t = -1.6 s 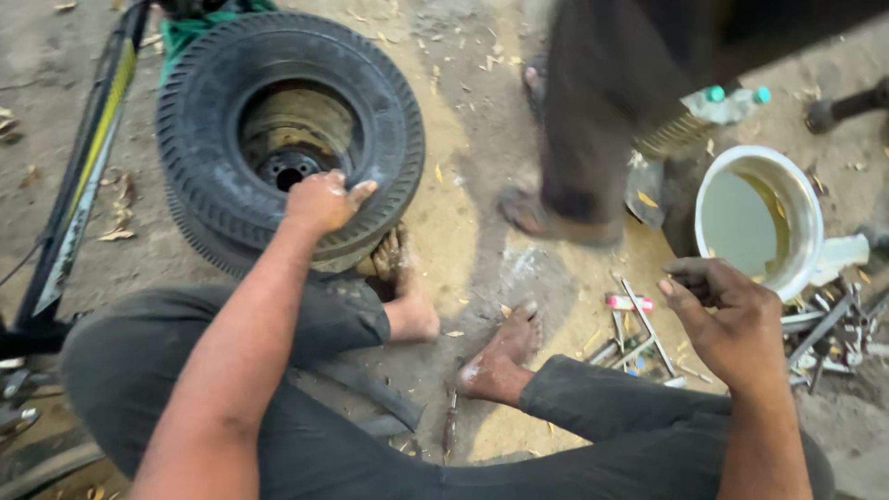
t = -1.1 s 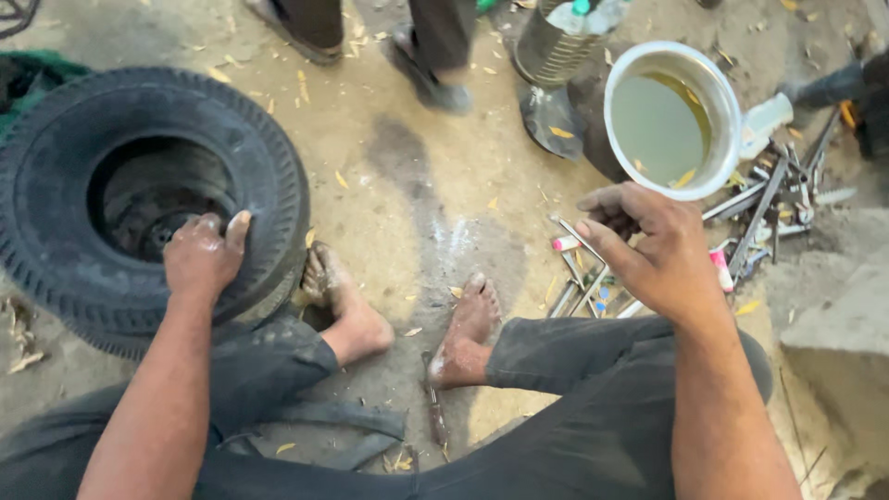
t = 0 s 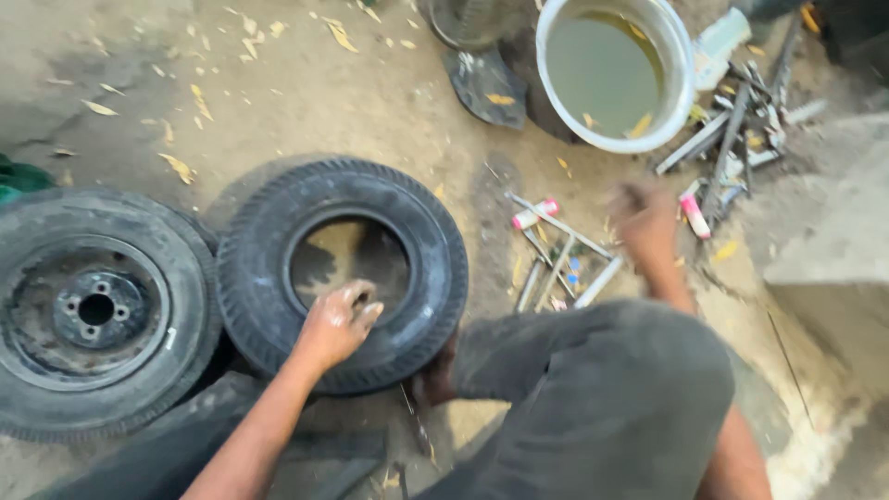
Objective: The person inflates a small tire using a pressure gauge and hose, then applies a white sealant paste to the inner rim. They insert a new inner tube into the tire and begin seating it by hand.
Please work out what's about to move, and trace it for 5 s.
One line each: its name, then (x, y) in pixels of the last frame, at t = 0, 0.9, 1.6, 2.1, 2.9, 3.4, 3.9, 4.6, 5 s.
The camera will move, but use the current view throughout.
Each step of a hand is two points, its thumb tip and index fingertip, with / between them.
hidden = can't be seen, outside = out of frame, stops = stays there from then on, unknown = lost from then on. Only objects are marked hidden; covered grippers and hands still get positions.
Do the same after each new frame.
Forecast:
small black rimless tire: (343, 274) (342, 273) (347, 274) (288, 319) (339, 307) (348, 281) (342, 289) (358, 274) (366, 280)
small pink and white bottle: (535, 214) (534, 203) (632, 150) (571, 226) (398, 260) hidden hidden (399, 232) (398, 236)
left hand: (380, 310)/(371, 292) (343, 330)/(332, 314) (253, 283)/(218, 298) (283, 295)/(160, 256) (362, 307)/(283, 256) (367, 307)/(294, 256) (357, 306)/(290, 256) (391, 375)/(299, 289) (403, 328)/(325, 256)
right hand: (617, 199)/(621, 191) (537, 205)/(546, 195) (657, 143)/(654, 75) (549, 256)/(565, 179) (390, 271)/(401, 255) (361, 279)/(370, 272) (349, 278)/(362, 275) (383, 241)/(395, 228) (369, 268)/(370, 250)

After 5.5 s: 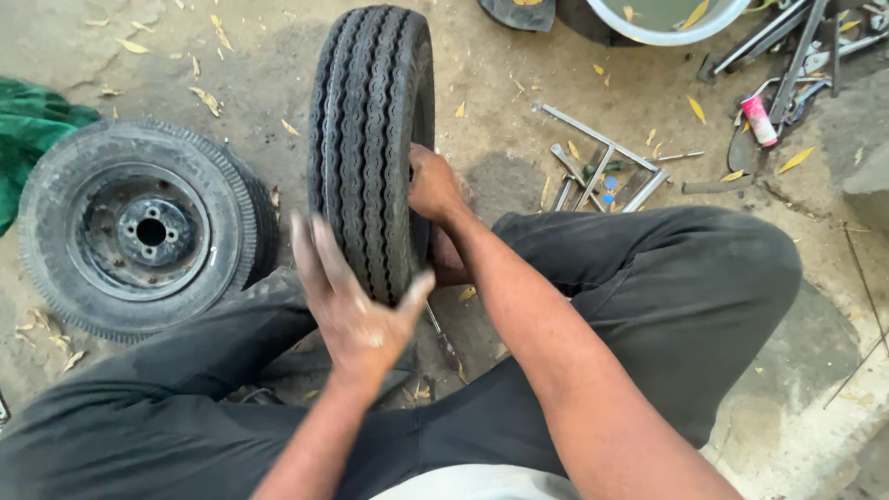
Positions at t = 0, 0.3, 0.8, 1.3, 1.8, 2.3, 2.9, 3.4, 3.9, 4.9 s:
small black rimless tire: (371, 156) (364, 159) (355, 150) (352, 154) (345, 156) (346, 165) (352, 157) (349, 157) (350, 150) (356, 140)
small pink and white bottle: (417, 154) (416, 158) (399, 169) (418, 157) (395, 172) (414, 163) (409, 163) (405, 164) stops
left hand: (426, 265)/(311, 212) (397, 265)/(290, 183) (392, 214)/(291, 141) (389, 259)/(275, 185) (384, 209)/(273, 143) (385, 251)/(268, 173) (406, 259)/(280, 202) (381, 236)/(263, 152) (392, 242)/(270, 186) (396, 239)/(272, 184)
right hand: (401, 174)/(404, 160) (402, 167)/(417, 157) (393, 175)/(395, 161) (400, 164)/(413, 162) (391, 183)/(392, 167) (398, 166)/(413, 163) (384, 187)/(382, 165) (395, 168)/(410, 158) (394, 177)/(389, 155) (397, 171)/(395, 149)

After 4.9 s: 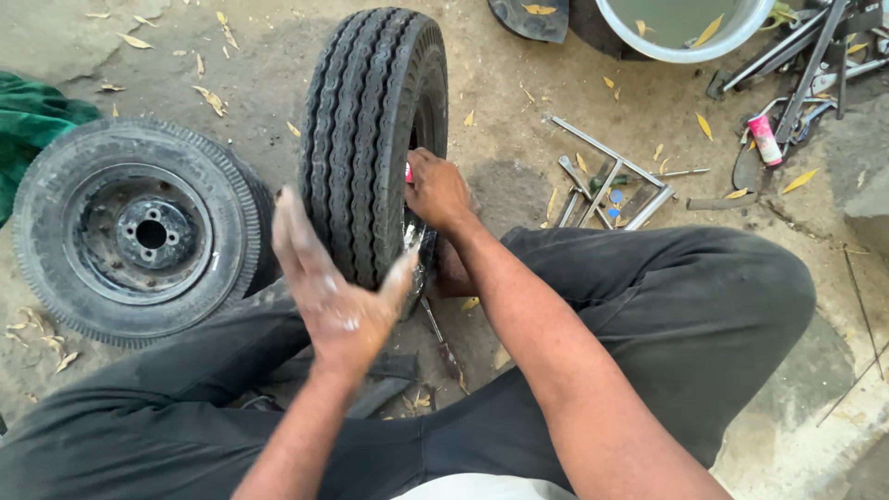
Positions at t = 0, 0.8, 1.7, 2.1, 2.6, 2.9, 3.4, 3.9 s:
left hand: (411, 260)/(289, 205) (397, 230)/(285, 159) (400, 240)/(290, 165) (414, 288)/(289, 242) (407, 235)/(302, 151) (408, 277)/(290, 227) (403, 249)/(297, 173) (415, 284)/(285, 238)

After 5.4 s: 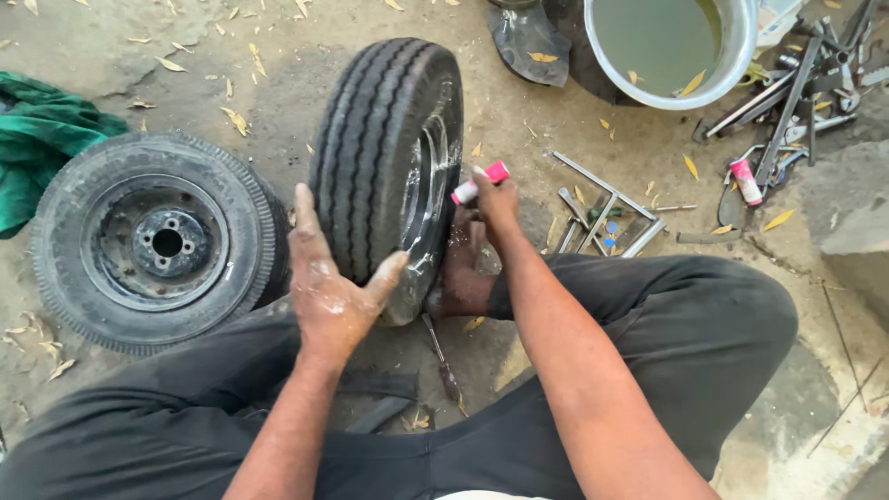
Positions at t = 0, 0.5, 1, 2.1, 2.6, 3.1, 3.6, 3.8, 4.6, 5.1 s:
small black rimless tire: (386, 181) (314, 190) stops
small pink and white bottle: (479, 183) (503, 193) stops
green plastic packet: hidden outside outside outside (357, 264) (371, 266) (298, 282) (296, 288) (326, 276) (355, 231)
left hand: (400, 259)/(290, 191) (256, 228)/(185, 219) (197, 184)/(177, 167) (205, 201)/(164, 191) (299, 270)/(262, 173) (330, 291)/(325, 275) (263, 271)/(263, 277) (254, 280)/(252, 281) (287, 269)/(289, 276) (314, 242)/(312, 241)
right hand: (474, 170)/(474, 182) (502, 187)/(525, 186) (463, 85)/(480, 78) outside (446, 251)/(441, 254) (597, 201)/(610, 214) (618, 183)/(628, 183) (590, 147)/(613, 122) (583, 152)/(586, 144) (513, 205)/(494, 172)

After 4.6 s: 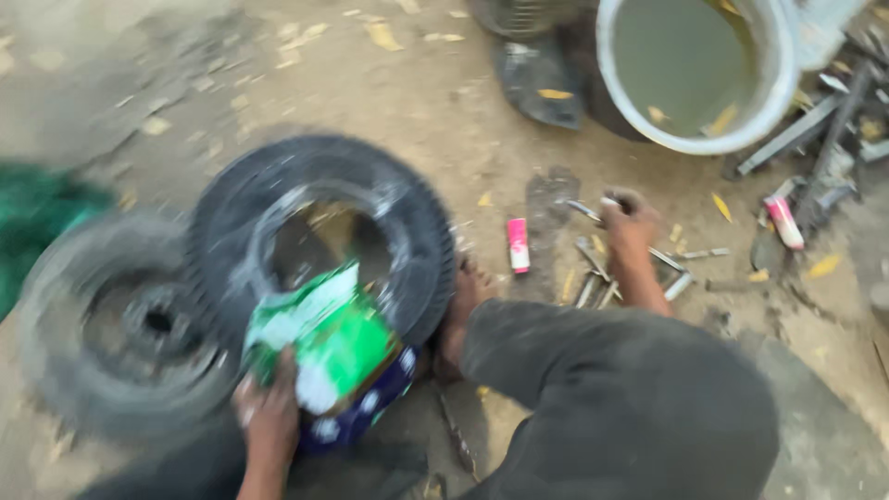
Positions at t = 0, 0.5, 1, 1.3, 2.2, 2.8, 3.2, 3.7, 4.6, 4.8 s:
green plastic packet: (331, 357) (320, 453) outside outside outside outside outside outside (317, 454) (312, 482)
left hand: (287, 355)/(290, 358) (307, 388)/(306, 378) outside outside/(288, 477) (307, 480)/(310, 455) (332, 455)/(328, 445) outside (310, 460)/(312, 435) outside/(343, 484) outside
right hand: (611, 198)/(614, 187) (548, 365)/(524, 334) (459, 365)/(460, 335) (382, 490)/(376, 469) (384, 474)/(386, 457) (391, 470)/(380, 444) (566, 220)/(585, 214) (414, 434)/(412, 405) (423, 344)/(417, 322) (426, 351)/(420, 334)

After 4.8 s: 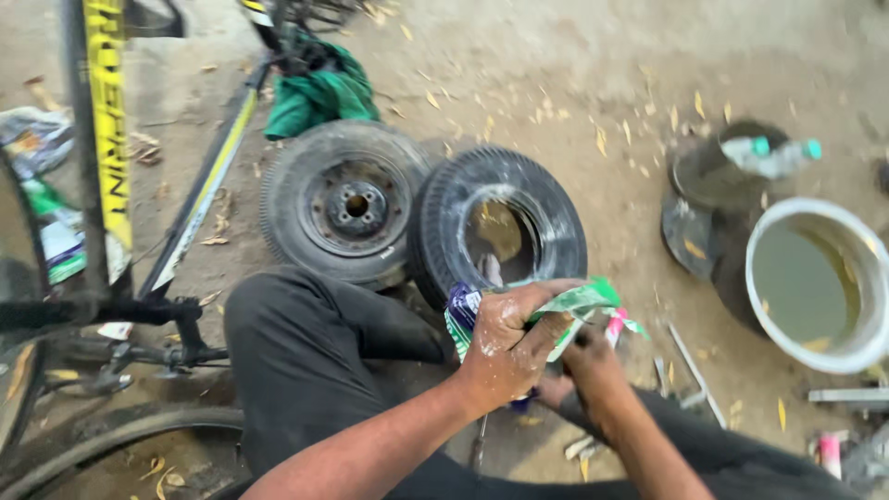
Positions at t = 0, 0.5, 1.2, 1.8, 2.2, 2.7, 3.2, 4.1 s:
green plastic packet: (542, 319) (469, 270) (415, 250) (336, 221) stops
black inner tube with blue stripe: hidden (727, 290) (492, 389) (499, 365) (494, 319) (461, 297) (541, 324) (532, 322)
left hand: (574, 322)/(587, 301) (420, 230)/(403, 236) (477, 298)/(520, 302) (472, 286)/(520, 278) (441, 245)/(506, 248) (404, 215)/(465, 209) (531, 389)/(529, 360) (535, 364)/(529, 353)
right hand: (553, 337)/(547, 326) (747, 276)/(756, 273) (514, 451)/(534, 406) (544, 358)/(547, 343) (550, 375)/(556, 370) (510, 389)/(515, 376) (550, 353)/(542, 353) (568, 375)/(564, 356)

